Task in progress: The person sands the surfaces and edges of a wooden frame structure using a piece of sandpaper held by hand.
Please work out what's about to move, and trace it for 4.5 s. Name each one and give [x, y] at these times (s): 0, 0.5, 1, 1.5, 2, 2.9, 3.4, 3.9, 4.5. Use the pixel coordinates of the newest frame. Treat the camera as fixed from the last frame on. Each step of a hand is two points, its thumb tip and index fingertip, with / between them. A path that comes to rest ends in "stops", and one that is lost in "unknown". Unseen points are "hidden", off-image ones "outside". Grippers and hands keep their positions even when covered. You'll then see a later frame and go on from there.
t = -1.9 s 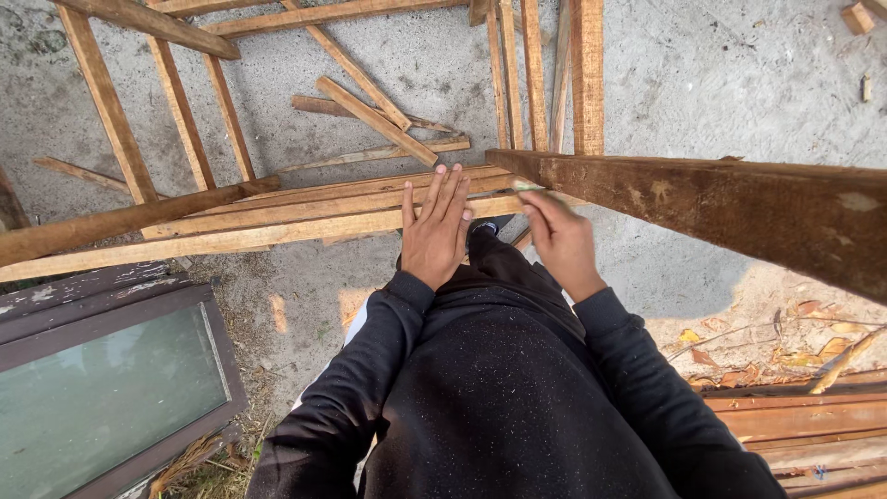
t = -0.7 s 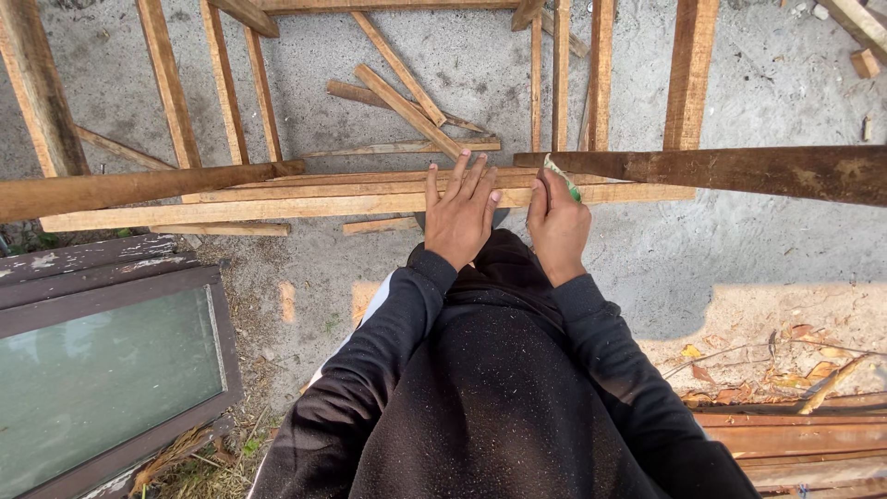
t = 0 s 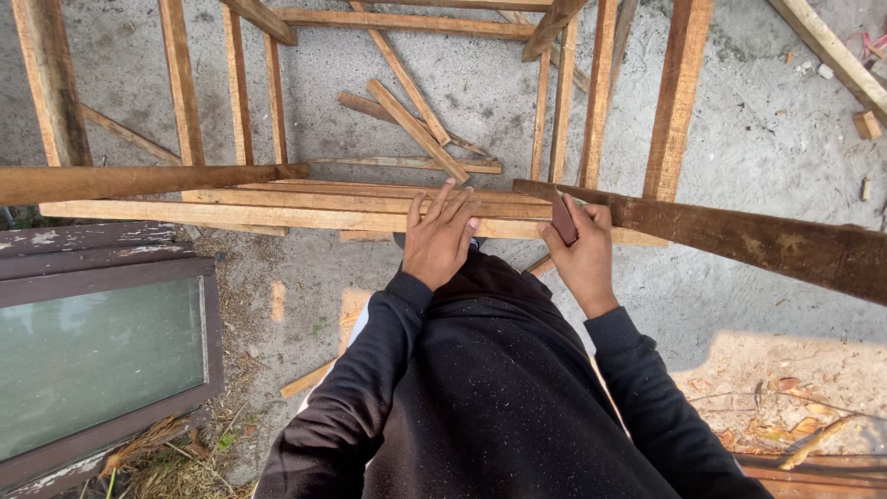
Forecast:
folded sandpaper with green and white backing: [564, 218] [583, 207] [550, 203] [529, 215] [514, 210] [440, 208] [452, 208] [439, 212] [454, 210]
left hand: [476, 219]/[477, 201] [471, 222]/[472, 199] [459, 227]/[465, 195] [429, 220]/[433, 193] [419, 219]/[425, 192] [421, 222]/[419, 181] [405, 220]/[403, 180] [406, 221]/[402, 183] [417, 220]/[407, 181]
right hand: [541, 227]/[565, 197] [564, 210]/[584, 191] [526, 221]/[537, 195] [504, 235]/[520, 200] [506, 212]/[520, 180] [432, 214]/[447, 186] [435, 213]/[449, 185] [430, 221]/[443, 193] [445, 221]/[456, 194]

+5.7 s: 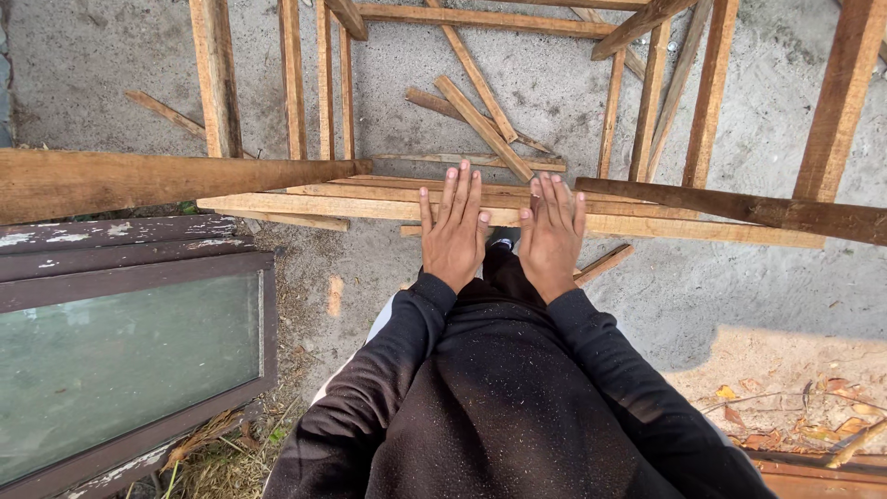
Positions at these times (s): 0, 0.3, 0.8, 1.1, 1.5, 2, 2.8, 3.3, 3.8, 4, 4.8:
folded sandpaper with green and white backing: [535, 202] [549, 195] [533, 188] [501, 198] [481, 195] [506, 195] [490, 194] [462, 203] [487, 205] [487, 203] [468, 206]
left hand: [483, 213]/[473, 173] [454, 198]/[442, 160] [448, 195]/[437, 160] [452, 195]/[443, 161] [451, 207]/[443, 168] [446, 208]/[449, 172] [424, 196]/[419, 160] stops
right hand: [522, 209]/[529, 182] [533, 196]/[543, 171] [523, 197]/[532, 171] [496, 208]/[497, 183] [476, 203]/[483, 177] [493, 198]/[499, 174] [480, 201]/[488, 176] [450, 211]/[458, 178] [452, 221]/[453, 186] [465, 225]/[461, 190] [443, 228]/[444, 189]

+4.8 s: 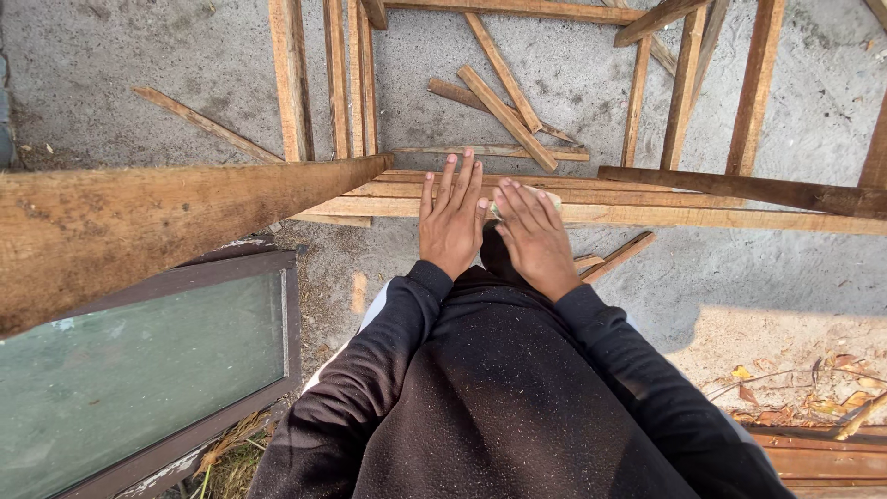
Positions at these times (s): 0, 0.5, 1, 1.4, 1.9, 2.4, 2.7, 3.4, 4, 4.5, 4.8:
folded sandpaper with green and white backing: [527, 205] [533, 211] [523, 201] [475, 203] [477, 205] [503, 207] [487, 204] [467, 227] [463, 210] [467, 234] [458, 201]
left hand: [484, 198]/[477, 160] [486, 199]/[480, 163] [476, 198]/[471, 165] [445, 207]/[444, 170] [433, 210]/[435, 175] [429, 213]/[424, 171] [426, 229]/[421, 171] [430, 232]/[420, 171] [431, 231]/[423, 169] [445, 230]/[437, 185] [458, 215]/[451, 195]
right hand: [499, 228]/[502, 188] [509, 223]/[537, 178] [487, 220]/[494, 179] [464, 223]/[471, 182] [470, 234]/[457, 190] [496, 236]/[483, 186] [487, 237]/[469, 186] [438, 234]/[459, 182] [447, 208]/[465, 188] [442, 158]/[464, 160] [449, 156]/[466, 150]

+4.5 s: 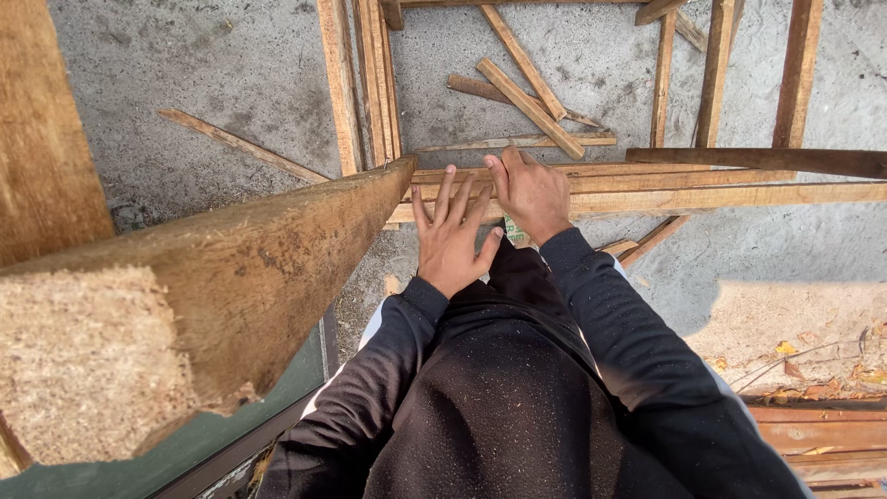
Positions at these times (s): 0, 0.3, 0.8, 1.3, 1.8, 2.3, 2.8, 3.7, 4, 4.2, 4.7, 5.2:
folded sandpaper with green and white backing: [516, 231] [505, 200] [516, 200] [523, 209] [531, 196] [504, 189] [494, 187] hidden hidden hidden [532, 201] [497, 222]
left hand: [495, 229]/[484, 185] [507, 213]/[497, 195] [501, 199]/[500, 193] [486, 209]/[481, 177] [469, 241]/[458, 183] [450, 244]/[451, 183] [453, 255]/[445, 271] [424, 267]/[422, 269] [400, 251]/[397, 250] [408, 253]/[404, 248] [437, 259]/[432, 243] [433, 261]/[425, 232]
right hand: [488, 159]/[507, 158] [496, 156]/[510, 148] [494, 255]/[516, 171] [519, 225]/[522, 179] [517, 230]/[507, 187] [493, 226]/[488, 185] [462, 225]/[459, 200] [497, 287]/[508, 269] [478, 260]/[484, 225] [467, 262]/[464, 233] [478, 254]/[483, 208] [480, 242]/[506, 187]

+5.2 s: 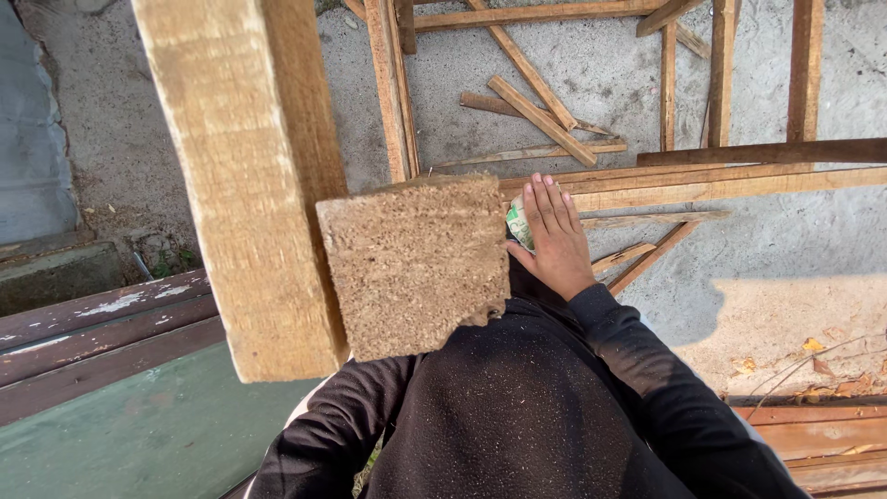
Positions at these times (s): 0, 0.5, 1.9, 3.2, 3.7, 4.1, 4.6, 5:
folded sandpaper with green and white backing: [521, 222] [499, 209] [572, 190] [599, 172] [598, 172] [652, 165] [665, 180] [676, 178]
left hand: [455, 267]/[445, 239] [483, 250]/[483, 202] [516, 240]/[517, 182] [527, 226]/[550, 180] [558, 225]/[576, 170] [598, 200]/[599, 161] [604, 192]/[600, 163] [609, 192]/[603, 164]
right hand: [506, 243]/[528, 187] [498, 222]/[497, 189] [572, 209]/[572, 182] [590, 182]/[582, 185] [598, 176]/[591, 178] [630, 188]/[633, 168] [635, 210]/[626, 179] [651, 207]/[645, 171]

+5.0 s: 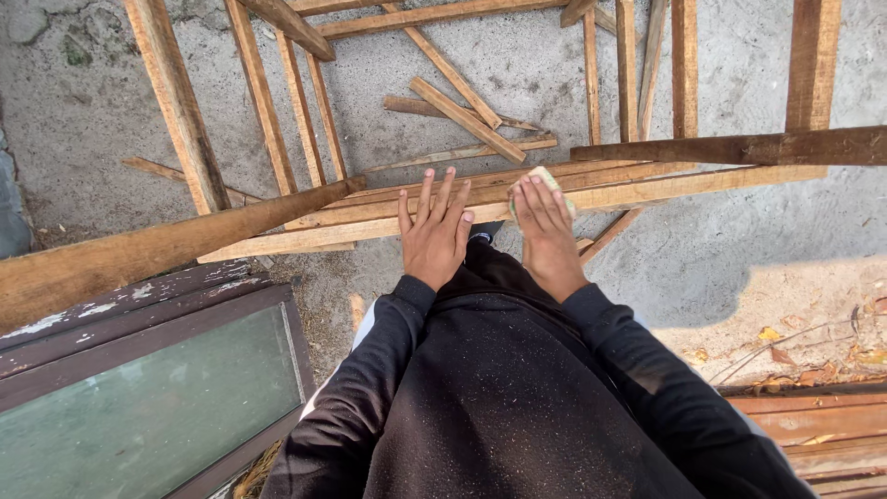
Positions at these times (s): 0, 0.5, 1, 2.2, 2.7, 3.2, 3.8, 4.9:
folded sandpaper with green and white backing: [543, 193] [524, 193] [502, 203] hidden [536, 224] [567, 221] [559, 223] [622, 217]
left hand: [468, 212]/[467, 182] [465, 210]/[464, 180] [462, 211]/[461, 181] [493, 198]/[487, 185] [497, 184]/[488, 182] [531, 188]/[517, 168] [539, 187]/[527, 153] [551, 180]/[538, 160]
right hand: [524, 223]/[509, 187] [514, 230]/[497, 194] [463, 231]/[481, 177] [523, 162]/[540, 167] [529, 174]/[541, 171] [557, 174]/[572, 172] [551, 167]/[567, 173] [601, 162]/[613, 168]

